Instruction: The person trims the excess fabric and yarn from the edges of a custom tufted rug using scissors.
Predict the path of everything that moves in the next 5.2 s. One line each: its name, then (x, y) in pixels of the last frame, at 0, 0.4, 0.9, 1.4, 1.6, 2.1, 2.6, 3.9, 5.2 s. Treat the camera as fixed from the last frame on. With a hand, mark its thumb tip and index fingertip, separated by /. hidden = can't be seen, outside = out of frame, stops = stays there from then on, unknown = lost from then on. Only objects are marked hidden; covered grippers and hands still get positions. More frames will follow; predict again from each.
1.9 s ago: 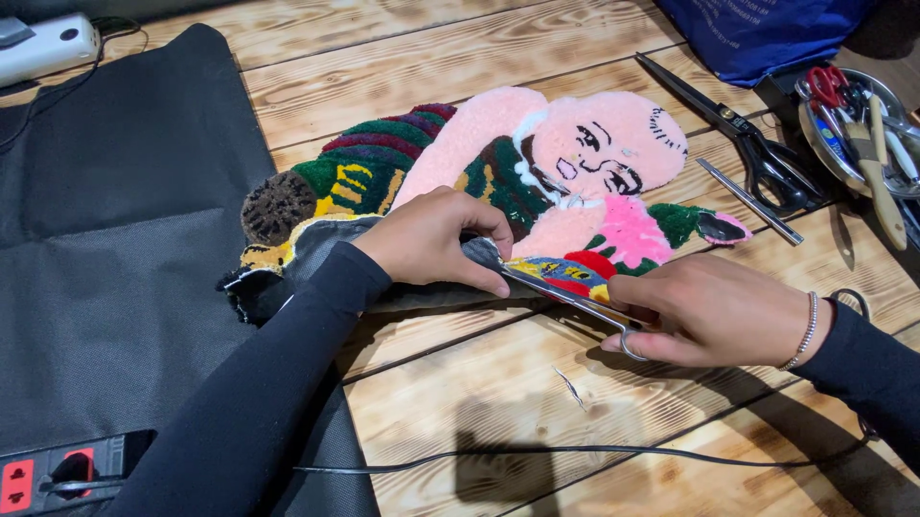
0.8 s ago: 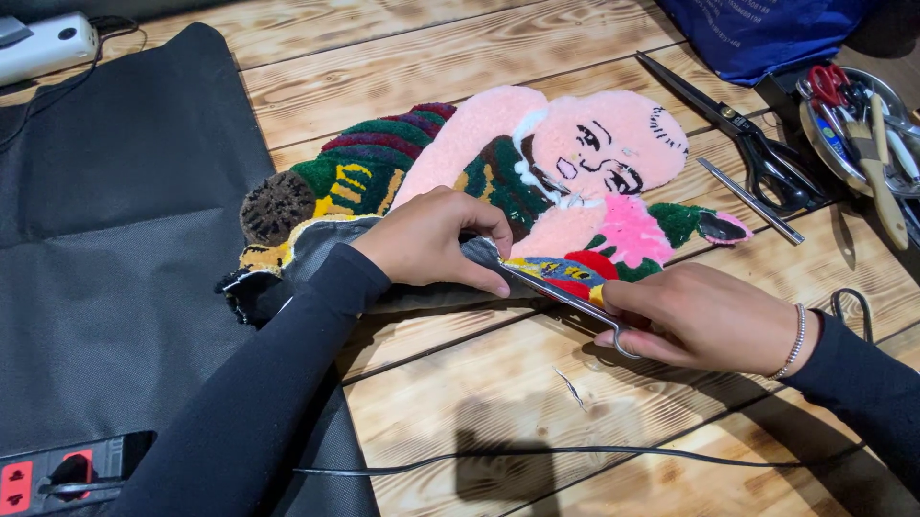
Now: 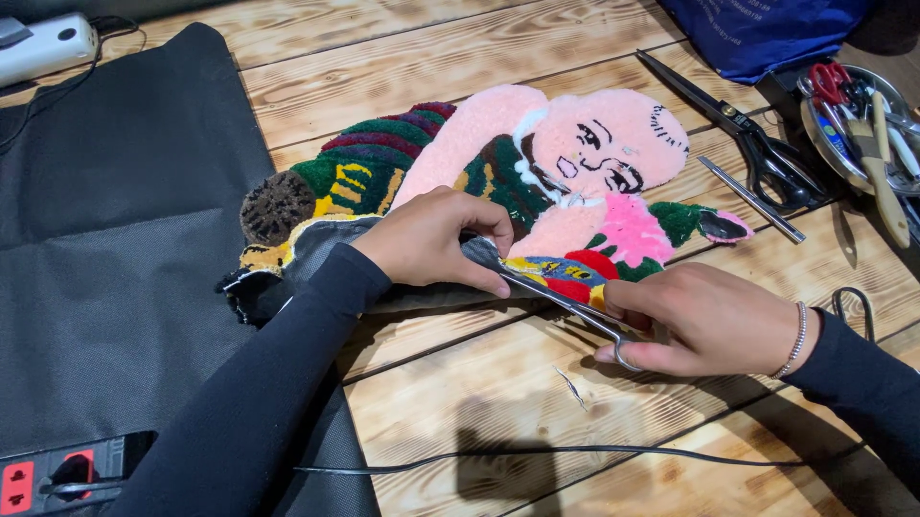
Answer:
slim silver scissors: (568, 303) (568, 300) (567, 303) (564, 303) (565, 307) (563, 308) (560, 313) (554, 315) (518, 145)
left hand: (504, 296)/(497, 253) (504, 294)/(495, 251) (504, 296)/(495, 253) (504, 295)/(496, 253) (504, 296)/(498, 253) (505, 296)/(496, 253) (506, 295)/(496, 254) (506, 294)/(498, 252) (504, 289)/(498, 226)
right hand: (614, 358)/(618, 320) (613, 352)/(604, 311) (609, 357)/(614, 318) (618, 351)/(614, 319) (599, 368)/(620, 334) (596, 364)/(615, 334) (582, 371)/(609, 340) (579, 380)/(614, 350) (547, 197)/(550, 188)

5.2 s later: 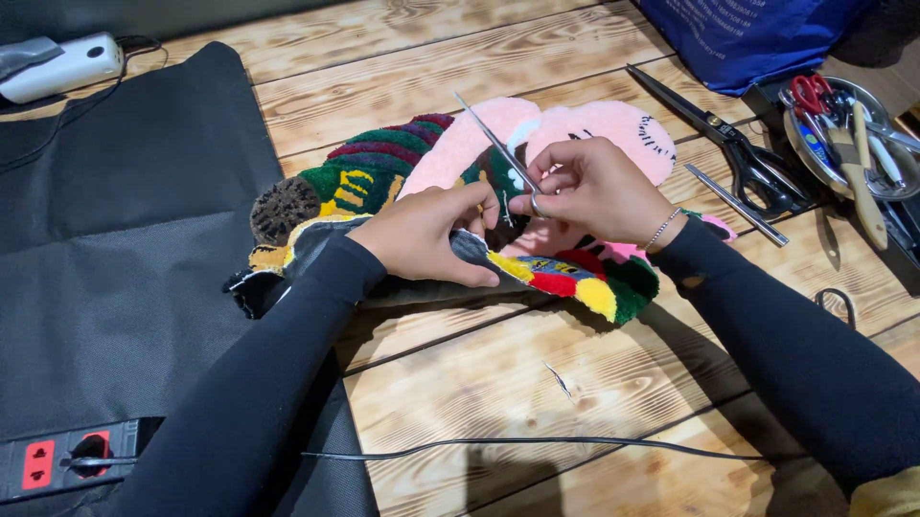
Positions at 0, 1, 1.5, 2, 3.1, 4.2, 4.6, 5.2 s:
colorful tufted rug with a child figure: (471, 194) (503, 222) (491, 212) (492, 204) stops
slim silver scissors: (505, 151) (587, 300) (572, 301) stops
left hand: (490, 286)/(485, 227) (519, 271)/(505, 238) (510, 266)/(517, 240) (510, 269)/(510, 245) (506, 269)/(511, 250) stops
right hand: (532, 200)/(535, 192) (608, 362)/(625, 337) (595, 363)/(615, 339) (594, 360)/(614, 336) (595, 357)/(632, 340) (583, 331)/(615, 326) (583, 344)/(618, 331) (588, 339)/(623, 328)

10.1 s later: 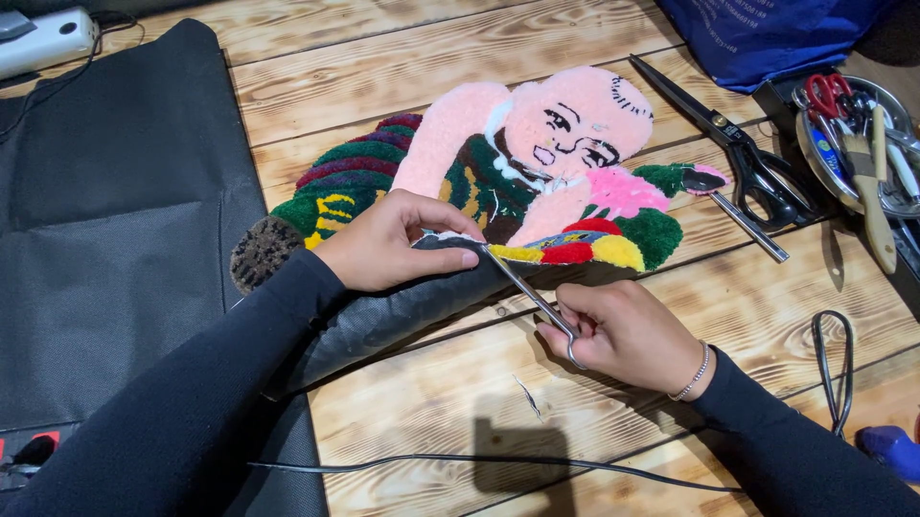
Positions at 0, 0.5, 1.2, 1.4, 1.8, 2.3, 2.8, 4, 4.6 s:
left hand: (468, 264)/(482, 246) (471, 269)/(486, 250) (473, 272)/(487, 253) (472, 272)/(487, 254) (472, 273)/(489, 252) (472, 277)/(486, 243) (474, 288)/(475, 265) (453, 295)/(456, 275) (452, 293)/(454, 273)
right hand: (543, 338)/(585, 333) (543, 341)/(591, 333) (554, 344)/(590, 329) (557, 338)/(590, 327) (553, 347)/(590, 330) (556, 346)/(589, 331) (553, 344)/(594, 336) (545, 333)/(572, 308) (552, 324)/(578, 301)

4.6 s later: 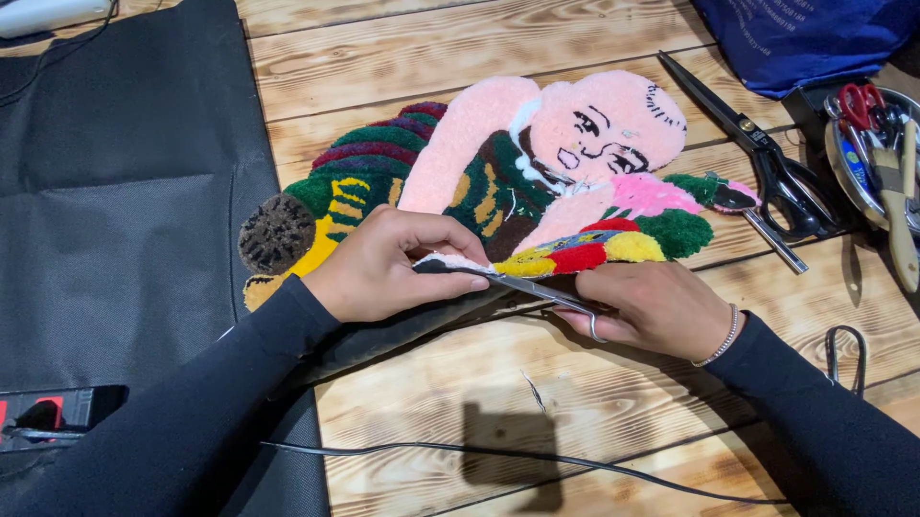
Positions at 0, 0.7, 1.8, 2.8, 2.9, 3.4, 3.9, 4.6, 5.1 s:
right hand: (571, 326)/(599, 305) (568, 335)/(606, 312) (578, 326)/(601, 312) (576, 332)/(601, 309) (575, 341)/(603, 314) (572, 336)/(601, 309) (575, 347)/(603, 316) stops

